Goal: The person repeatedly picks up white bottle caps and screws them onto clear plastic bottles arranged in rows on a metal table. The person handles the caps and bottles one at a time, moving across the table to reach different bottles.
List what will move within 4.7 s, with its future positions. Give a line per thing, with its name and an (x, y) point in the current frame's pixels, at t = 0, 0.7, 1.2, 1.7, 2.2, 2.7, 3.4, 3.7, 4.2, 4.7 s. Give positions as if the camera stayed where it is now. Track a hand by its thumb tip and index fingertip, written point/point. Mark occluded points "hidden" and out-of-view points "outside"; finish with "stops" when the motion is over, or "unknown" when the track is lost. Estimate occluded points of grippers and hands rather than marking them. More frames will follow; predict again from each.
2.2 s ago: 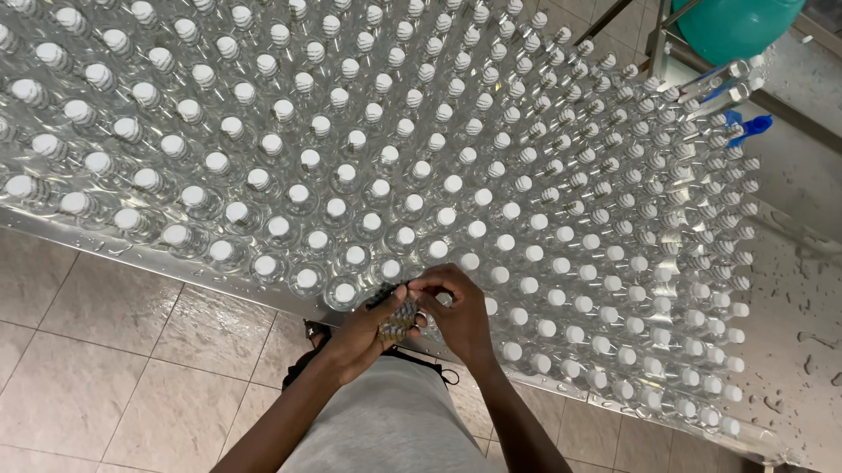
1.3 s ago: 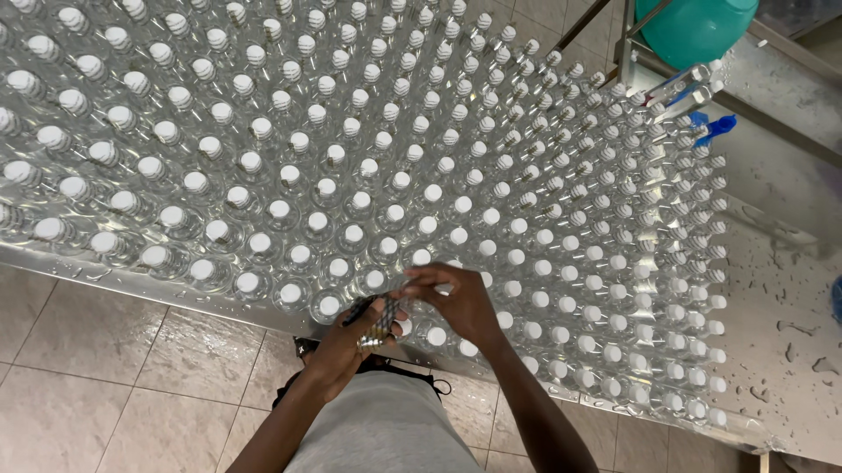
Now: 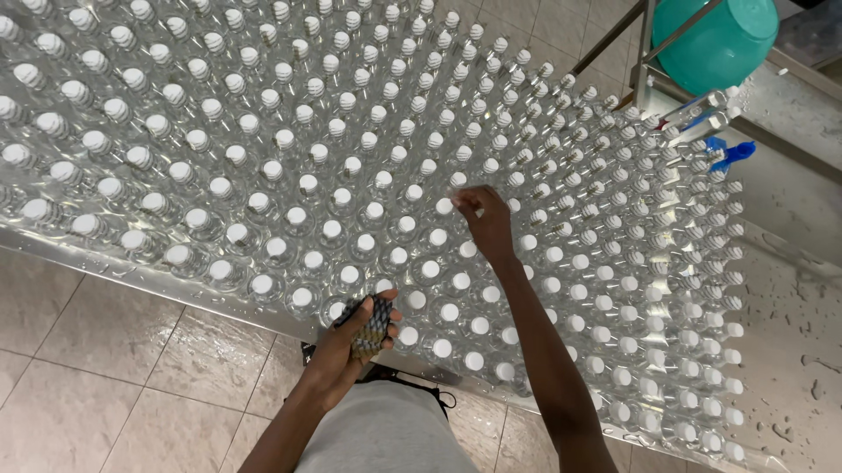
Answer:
clear plastic cap seal: hidden hidden (400, 293) (443, 197) (445, 203) stops
clear plastic cap seal: hidden hidden hidden hidden hidden hidden hidden (395, 295) (437, 234) (438, 235)
right hand: (455, 201)/(457, 198) (386, 312)/(379, 293) (409, 281)/(401, 274) (449, 192)/(443, 182) (449, 197)/(446, 188) (443, 212)/(450, 195) (389, 310)/(385, 290) (398, 304)/(390, 284) (444, 229)/(437, 221) (449, 236)/(438, 224)

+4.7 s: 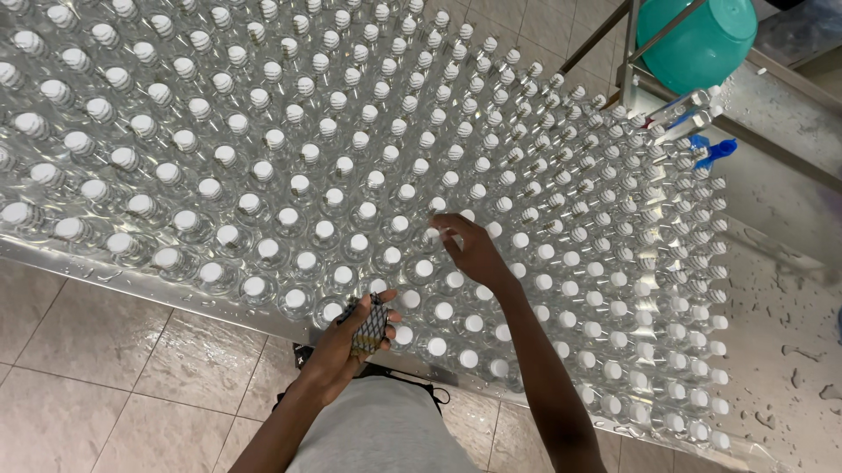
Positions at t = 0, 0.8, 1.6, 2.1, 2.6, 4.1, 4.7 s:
clear plastic cap seal: hidden hidden (399, 310) (413, 272) (406, 313) (422, 266) (423, 269)
left hand: (366, 300)/(393, 295) (367, 295)/(395, 293) (387, 313)/(404, 322) (375, 306)/(399, 301) (394, 316)/(400, 321) (378, 318)/(383, 310) (379, 318)/(387, 309)
right hand: (443, 235)/(431, 223) (426, 260)/(423, 244) (405, 311)/(405, 298) (433, 269)/(430, 259) (412, 307)/(403, 298) (431, 278)/(428, 265) (425, 281)/(419, 256)

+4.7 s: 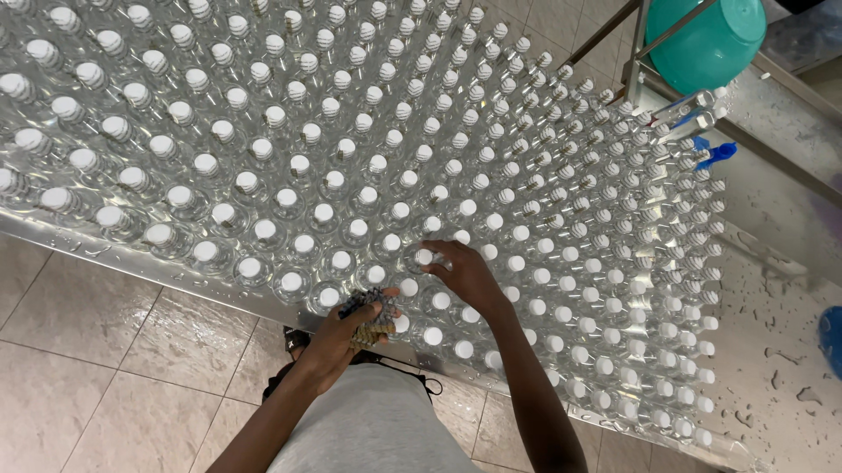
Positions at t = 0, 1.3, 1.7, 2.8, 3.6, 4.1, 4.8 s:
stack of patterned plastic cap seals: (371, 319) (356, 324) (354, 327) (392, 315) (391, 314) (365, 323) (372, 341)
left hand: (378, 306)/(387, 297) (363, 303)/(382, 303) (358, 308)/(377, 298) (402, 296)/(419, 303) (401, 299)/(411, 307) (372, 301)/(386, 289) (391, 317)/(402, 330)
right hand: (425, 270)/(420, 245) (409, 276)/(405, 267) (421, 289)/(416, 282) (427, 288)/(422, 282) (411, 296)/(404, 272) (406, 306)/(403, 282) (406, 316)/(399, 302)

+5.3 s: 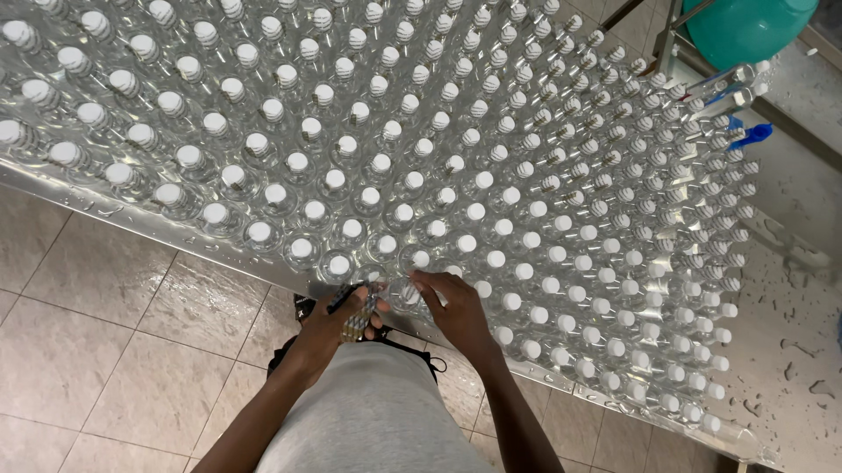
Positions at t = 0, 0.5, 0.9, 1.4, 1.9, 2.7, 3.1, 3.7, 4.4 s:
stack of patterned plastic cap seals: (355, 314) (347, 307) (323, 307) (318, 306) (328, 303) (412, 342) (425, 342) (424, 347) (403, 327)
clear plastic cap seal: hidden hidden hidden hidden hidden (446, 315) (492, 169) (486, 177) hidden
left hand: (362, 288)/(382, 304) (351, 279)/(381, 277) (322, 283)/(355, 272) (316, 282)/(349, 273) (332, 273)/(363, 276) (430, 325)/(442, 347) (436, 317)/(450, 307) (430, 323)/(445, 311) (416, 299)/(431, 309)
right hand: (420, 284)/(411, 272) (409, 305)/(413, 290) (406, 310)/(403, 282) (385, 310)/(390, 281) (377, 303)/(376, 277) (460, 312)/(456, 300) (494, 167)/(492, 147) (483, 184)/(489, 168) (422, 328)/(418, 287)

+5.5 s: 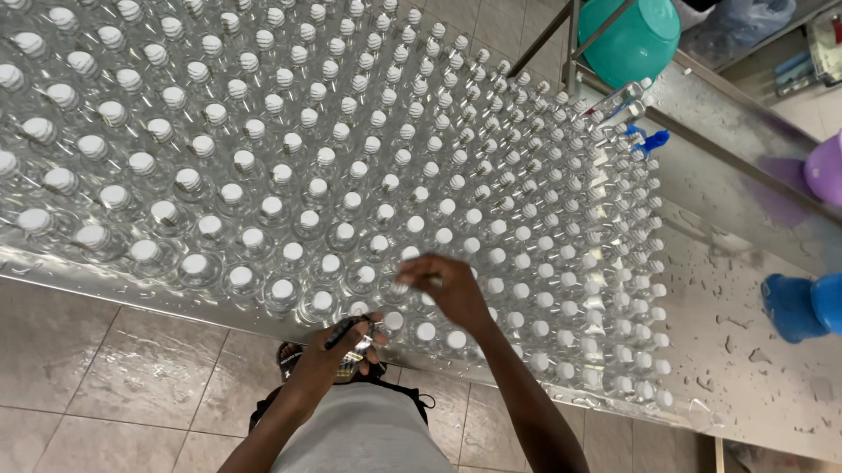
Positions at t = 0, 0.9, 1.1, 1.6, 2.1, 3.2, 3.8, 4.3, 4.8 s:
stack of patterned plastic cap seals: (353, 342) (375, 345) (373, 346) (381, 338) (399, 342) (375, 339) (386, 342) (386, 352) (364, 349)
clear plastic cap seal: (395, 282) (417, 223) (416, 224) (419, 224) (419, 224) (419, 224) hidden hidden hidden
clear plastic cap seal: hidden hidden hidden hidden (410, 303) (409, 256) stops
clear plastic cap seal: hidden hidden hidden hidden hidden hidden hidden (407, 316) (400, 282)
left hand: (363, 323)/(385, 319) (380, 320)/(395, 309) (376, 322)/(391, 311) (384, 312)/(397, 298) (406, 318)/(425, 333) (377, 314)/(397, 305) (389, 315)/(405, 317) (398, 328)/(417, 341) (369, 322)/(387, 313)
right hand: (403, 277)/(400, 271) (415, 226)/(419, 213) (414, 232)/(415, 205) (424, 253)/(421, 246) (412, 313)/(404, 294) (411, 265)/(412, 246) (400, 329)/(397, 306) (416, 310)/(411, 298) (415, 284)/(400, 272)

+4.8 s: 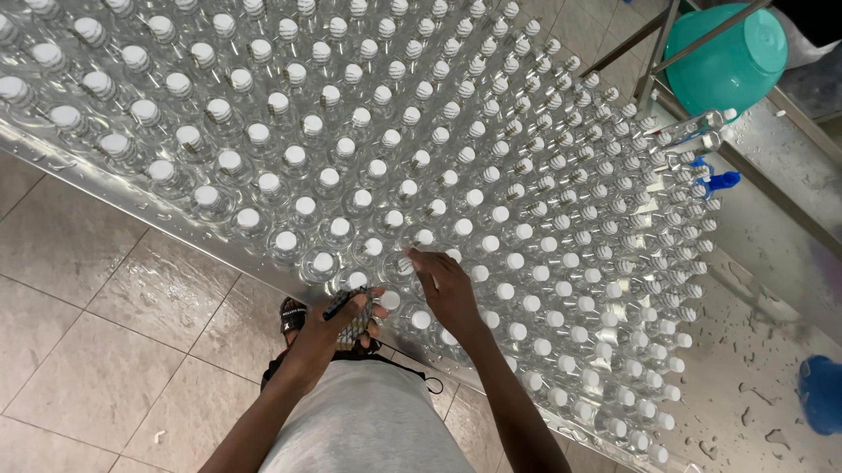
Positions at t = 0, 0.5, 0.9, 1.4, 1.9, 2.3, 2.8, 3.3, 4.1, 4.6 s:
stack of patterned plastic cap seals: (351, 321) (356, 323) (351, 321) (342, 321) (355, 326) (364, 342) (335, 331) (360, 332) (381, 339) (387, 337)
clear plastic cap seal: hidden hidden hidden hidden hidden (392, 320) (389, 295) (395, 306) hidden hidden
left hand: (362, 295)/(384, 290) (372, 296)/(390, 298) (369, 295)/(386, 294) (352, 294)/(376, 293) (365, 300)/(383, 297) (379, 322)/(397, 312) (344, 303)/(368, 307) (371, 314)/(382, 301) (396, 318)/(412, 337) (401, 316)/(416, 340)
right hand: (421, 269)/(410, 253) (402, 277)/(410, 265) (401, 279)/(412, 261) (370, 297)/(362, 249) (378, 314)/(380, 277) (395, 321)/(397, 295) (395, 293)/(391, 280) (391, 320)/(392, 298) (392, 326)/(395, 316) (427, 300)/(423, 290)

